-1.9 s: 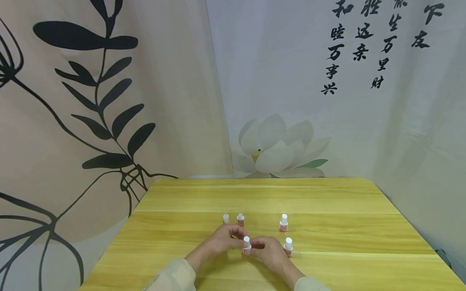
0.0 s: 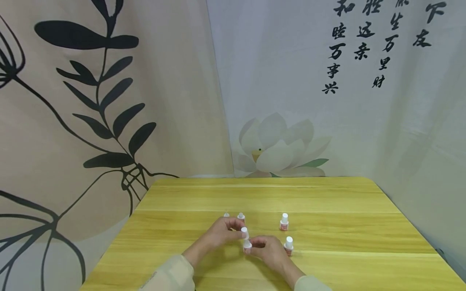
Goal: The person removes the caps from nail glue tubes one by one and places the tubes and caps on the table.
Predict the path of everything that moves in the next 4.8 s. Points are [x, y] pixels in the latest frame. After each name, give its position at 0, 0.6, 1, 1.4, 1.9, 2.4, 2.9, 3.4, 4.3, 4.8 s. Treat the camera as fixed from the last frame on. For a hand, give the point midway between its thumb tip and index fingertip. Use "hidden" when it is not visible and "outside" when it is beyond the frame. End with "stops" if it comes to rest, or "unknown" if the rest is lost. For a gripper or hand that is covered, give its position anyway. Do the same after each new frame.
white nail glue brush cap: [245, 233] [244, 231] [242, 231] [240, 231] [239, 231] [236, 231] [234, 232] [234, 229] stops
left hand: [241, 232] [240, 230] [239, 230] [237, 230] [235, 230] [232, 231] [230, 231] [229, 229] stops

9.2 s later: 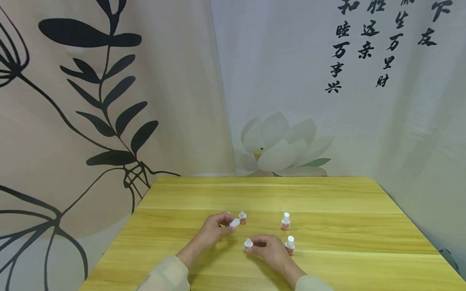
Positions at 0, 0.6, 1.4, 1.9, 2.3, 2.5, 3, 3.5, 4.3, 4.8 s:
white nail glue brush cap: [234, 223] [235, 222] [234, 223] [232, 221] [229, 222] [227, 224] [224, 227] [224, 231] [224, 235] [225, 236]
left hand: [232, 225] [232, 224] [231, 224] [230, 224] [226, 225] [225, 226] [221, 229] [221, 233] [222, 238] [222, 239]

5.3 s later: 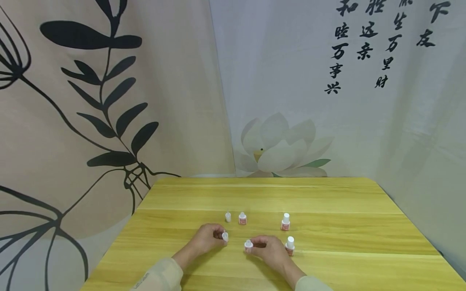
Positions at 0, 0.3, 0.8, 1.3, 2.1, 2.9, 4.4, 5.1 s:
left hand: [222, 241] [222, 240] [222, 239] [219, 238] [212, 228] [222, 198] [277, 208] [278, 215]
right hand: [242, 247] [242, 248] [243, 248] [243, 248] [244, 246] [260, 206] [295, 199] [289, 207]

